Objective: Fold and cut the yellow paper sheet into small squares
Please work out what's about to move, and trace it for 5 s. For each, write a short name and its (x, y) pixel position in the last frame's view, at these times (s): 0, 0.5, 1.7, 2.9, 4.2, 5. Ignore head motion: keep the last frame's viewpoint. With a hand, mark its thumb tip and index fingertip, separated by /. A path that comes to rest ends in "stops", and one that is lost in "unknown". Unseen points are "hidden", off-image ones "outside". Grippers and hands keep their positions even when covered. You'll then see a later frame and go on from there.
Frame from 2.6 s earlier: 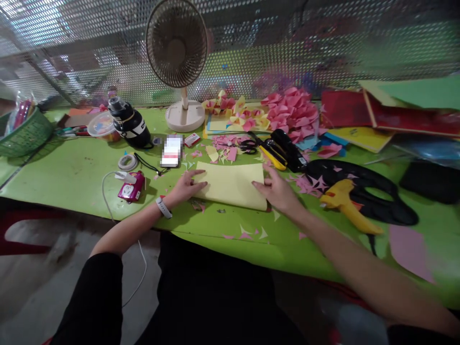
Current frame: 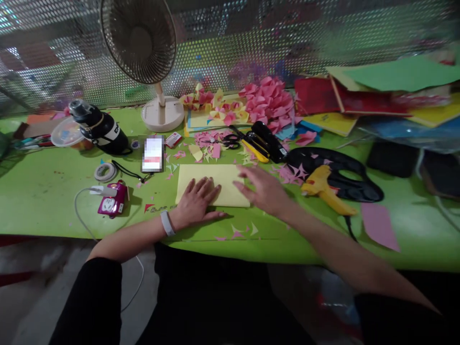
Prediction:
yellow paper sheet: (213, 185) (210, 183) (210, 182) (218, 176) (216, 178) (221, 178)
left hand: (225, 218)/(221, 186) (223, 214)/(219, 186) (223, 215)/(218, 185) (203, 221)/(211, 189) (186, 224)/(195, 193) (207, 194)/(197, 193)
right hand: (234, 183)/(231, 164) (216, 218)/(214, 186) (215, 217)/(214, 187) (237, 208)/(236, 176) (224, 199)/(243, 195) (244, 197)/(263, 193)

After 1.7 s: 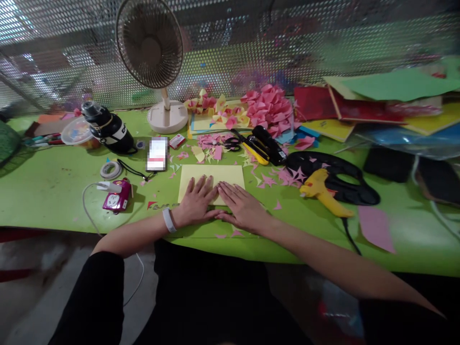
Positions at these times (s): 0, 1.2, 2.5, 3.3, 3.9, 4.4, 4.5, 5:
yellow paper sheet: (212, 182) (220, 176) (218, 178) (222, 178) (222, 175) (222, 178) (221, 178) (209, 176)
left hand: (224, 215)/(219, 186) (204, 220)/(213, 189) (187, 222)/(197, 193) (208, 193)/(198, 192) (240, 198)/(227, 202) (197, 201)/(180, 204) (197, 203)/(179, 204) (180, 187)/(169, 197)
right hand: (216, 217)/(216, 188) (238, 209)/(237, 177) (224, 200)/(243, 196) (244, 198)/(263, 195) (245, 198)/(265, 195) (247, 199)/(269, 198) (248, 199)/(269, 198) (244, 167)/(252, 168)

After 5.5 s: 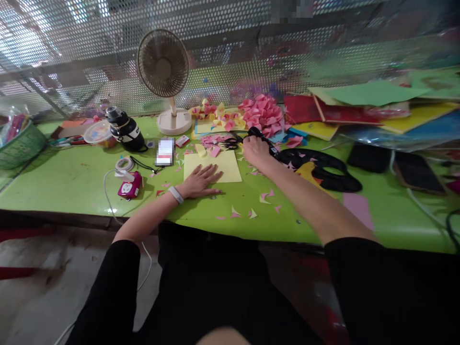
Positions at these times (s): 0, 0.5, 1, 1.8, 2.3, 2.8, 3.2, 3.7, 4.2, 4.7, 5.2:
yellow and black utility knife: (245, 144) (247, 145) (261, 180) (260, 169) (258, 169) (257, 168) (257, 170) (252, 169) (252, 168) (257, 164) (252, 172)
right hand: (245, 149)/(246, 140) (243, 153)/(253, 142) (262, 183)/(262, 169) (262, 178)/(261, 167) (260, 177)/(259, 167) (261, 177)/(260, 167) (260, 177)/(259, 168) (256, 178)/(251, 169) (256, 179)/(251, 171) (262, 176)/(259, 166) (258, 182)/(253, 173)

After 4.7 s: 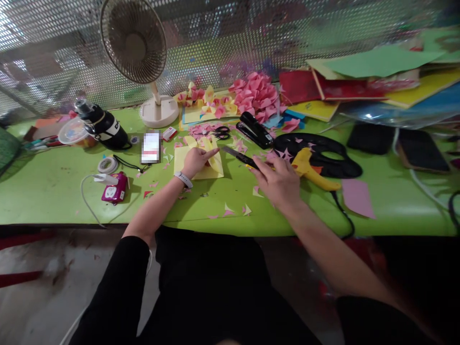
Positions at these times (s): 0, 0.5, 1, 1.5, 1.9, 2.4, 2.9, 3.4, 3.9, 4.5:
yellow and black utility knife: (247, 160) (241, 169) (245, 171) (253, 173) (245, 173) (245, 174) (240, 174) (233, 176) (229, 180) (228, 178)
left hand: (221, 148)/(204, 164) (216, 147)/(208, 165) (221, 148)/(212, 166) (221, 159)/(215, 161) (211, 176)/(209, 158) (209, 174)/(209, 158) (209, 174)/(209, 158) (209, 174)/(210, 158) (209, 174)/(211, 160) (186, 171)/(193, 162)
right hand: (254, 169)/(251, 158) (251, 175)/(245, 165) (255, 177)/(251, 168) (259, 179)/(255, 171) (251, 177)/(246, 169) (252, 178)/(246, 170) (246, 178)/(241, 172) (242, 181)/(236, 174) (236, 183)/(229, 176) (231, 183)/(227, 175)

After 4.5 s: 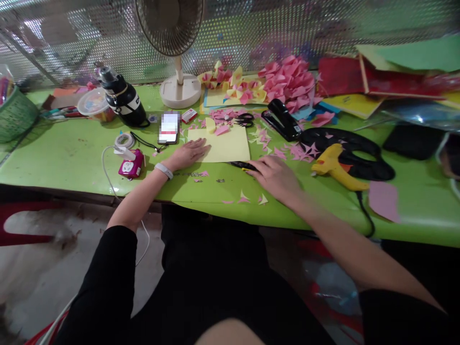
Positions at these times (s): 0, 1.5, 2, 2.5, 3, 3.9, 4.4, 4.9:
yellow and black utility knife: (244, 166) (227, 167) (222, 168) (225, 169) (215, 166) (234, 154) (277, 148) (277, 148)
left hand: (202, 154)/(209, 146) (191, 150)/(195, 146) (191, 150)/(195, 147) (190, 151)/(195, 147) (190, 150)/(195, 148) (197, 154)/(199, 144) (207, 168)/(207, 149) (207, 171)/(206, 152)
right hand: (247, 170)/(243, 163) (230, 170)/(226, 167) (226, 173)/(225, 170) (228, 172)/(227, 170) (216, 168)/(213, 166) (237, 160)/(233, 155) (224, 147)/(221, 139) (222, 167)/(217, 145)

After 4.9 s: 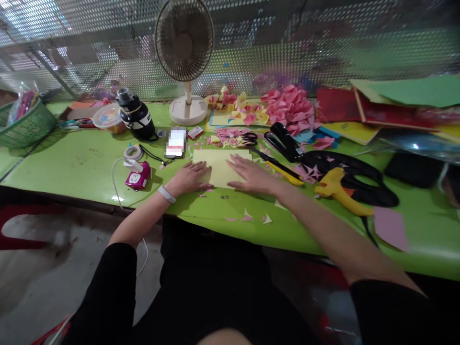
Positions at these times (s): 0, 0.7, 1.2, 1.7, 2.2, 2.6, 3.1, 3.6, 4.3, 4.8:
yellow paper sheet: (222, 169) (226, 170) (228, 171) (243, 159) (244, 165) (244, 170) (236, 174) (237, 176) (235, 170) (233, 173)
left hand: (212, 186)/(211, 167) (208, 181)/(210, 179) (208, 171)/(205, 159) (234, 198)/(240, 172) (216, 183)/(218, 154) (216, 200)/(234, 176) (215, 187)/(217, 190) (216, 176)/(215, 170) (214, 174)/(206, 150) (227, 215)/(236, 185)
right hand: (227, 182)/(223, 161) (238, 188)/(230, 175) (246, 174)/(252, 179) (261, 161)/(263, 165) unknown

